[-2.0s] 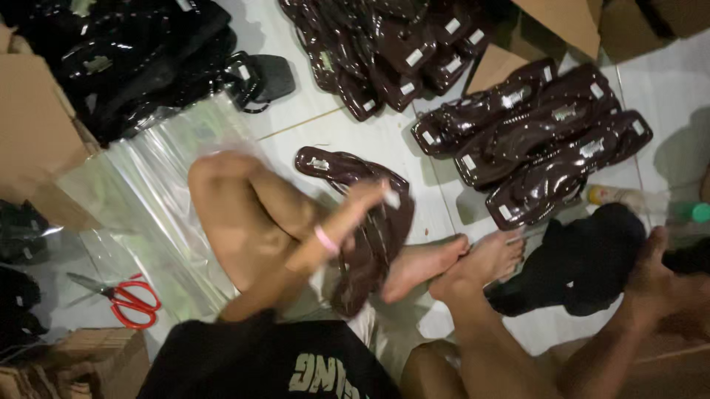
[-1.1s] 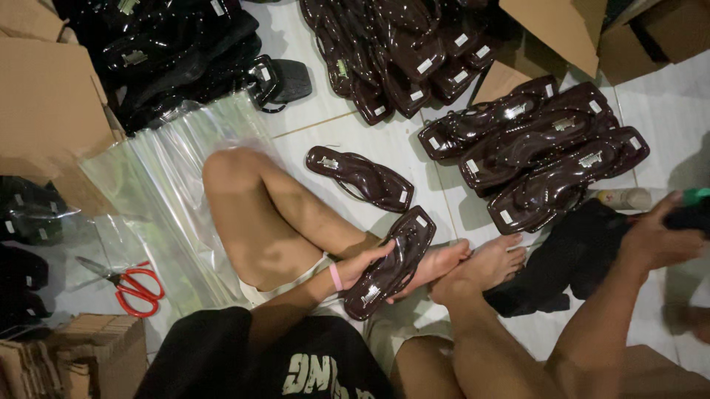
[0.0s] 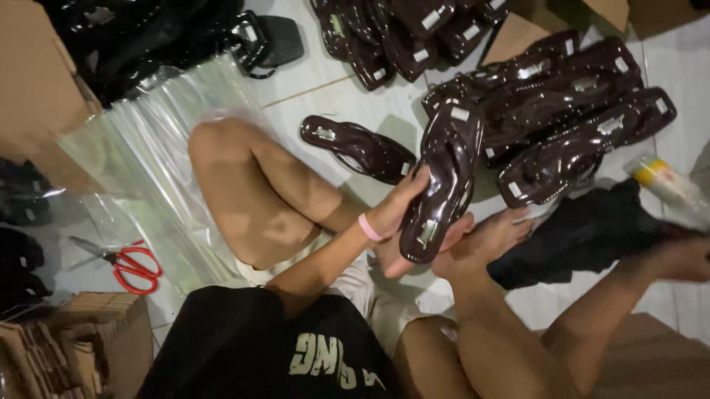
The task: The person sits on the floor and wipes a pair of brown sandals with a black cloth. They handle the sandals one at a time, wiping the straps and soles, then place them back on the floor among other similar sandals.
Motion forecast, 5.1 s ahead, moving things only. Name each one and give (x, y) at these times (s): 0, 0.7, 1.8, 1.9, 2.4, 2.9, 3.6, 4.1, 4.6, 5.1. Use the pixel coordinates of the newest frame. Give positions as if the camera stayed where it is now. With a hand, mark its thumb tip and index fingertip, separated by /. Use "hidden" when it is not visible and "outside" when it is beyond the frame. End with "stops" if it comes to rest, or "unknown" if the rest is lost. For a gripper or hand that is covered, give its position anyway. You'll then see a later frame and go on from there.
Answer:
glossy brown sandal: (444, 180) (504, 159) (514, 156) (520, 160) (520, 173) (507, 183) (487, 175) (495, 180) (433, 248) (515, 265)
black cloth: (577, 235) (571, 251) (520, 225) (519, 224) (518, 220) (521, 226) (513, 230) (510, 217) (506, 233) (541, 271)
clear bottle with green cap: (671, 186) (658, 155) stops
left hand: (427, 172)/(454, 172) (465, 160)/(494, 143) (472, 181)/(492, 151) (475, 187)/(492, 153) (476, 195)/(495, 165) (472, 189)/(493, 169) (445, 171)/(480, 167) (458, 184)/(481, 170) (438, 243)/(431, 250) (341, 155)/(353, 115)
right hand: (523, 209)/(519, 213) (532, 239)/(542, 229) (482, 222)/(495, 224) (484, 219)/(497, 217) (479, 227)/(492, 227) (474, 237)/(483, 228) (458, 246)/(468, 240) (465, 239)/(471, 225) (486, 240)/(501, 226) (530, 274)/(542, 270)

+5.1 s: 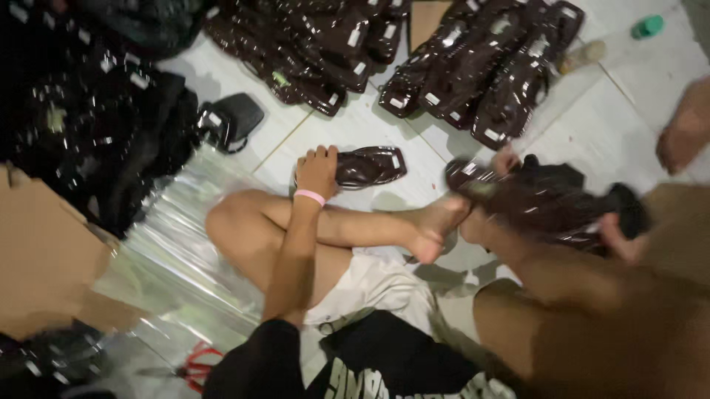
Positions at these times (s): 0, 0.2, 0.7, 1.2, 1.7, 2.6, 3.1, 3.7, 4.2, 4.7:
glossy brown sandal: (532, 205) (621, 177) (510, 151) (383, 163) (400, 170) (452, 47) (427, 51) stops
glossy brown sandal: (355, 168) (359, 143) (284, 141) (306, 130) (356, 132) (433, 67) hidden hidden hidden hidden
black cloth: (566, 199) (612, 241) (550, 226) (378, 245) (389, 250) (415, 221) (427, 189) (415, 195) (416, 188) (431, 184)
glossy brown sandal: hidden hidden hidden hidden hidden hidden hidden outside outside (268, 82)
left hand: (340, 184)/(334, 147) (347, 180)/(322, 147) (290, 153)/(282, 142) (308, 155)/(307, 138) (357, 162)/(360, 140) (467, 64)/(446, 34) (378, 83)/(345, 78) (255, 2)/(237, 30) (259, 1)/(217, 22) unknown
right hand: (556, 207)/(568, 199) (594, 203)/(606, 198) (604, 194)/(607, 179) (413, 227)/(414, 209) (423, 224)/(443, 201) (474, 211)/(491, 198) (486, 153)/(488, 153) (489, 169)/(474, 171) (491, 157)/(479, 161) (513, 156)/(503, 159)

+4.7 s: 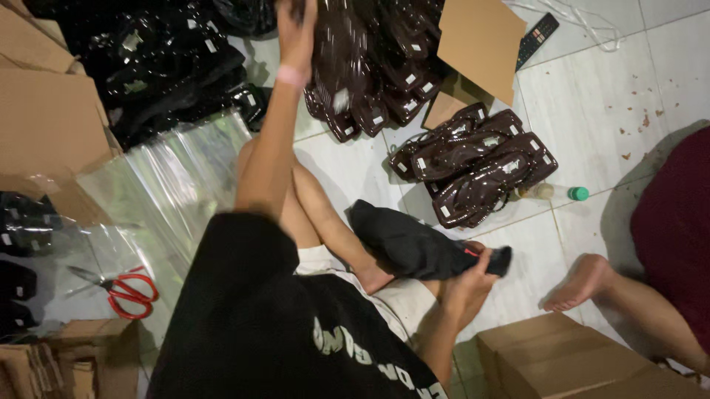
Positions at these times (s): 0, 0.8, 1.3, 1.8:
black cloth: (416, 244) (483, 237) (499, 254) (583, 337)
clear bottle with green cap: (551, 193) (532, 207) (556, 248) (607, 305)
glossy brown sandal: (348, 99) (350, 226) (352, 232) (327, 163)
right hand: (488, 250)/(477, 250) (548, 206)/(566, 206) (591, 246)/(586, 257) (660, 338)/(642, 327)

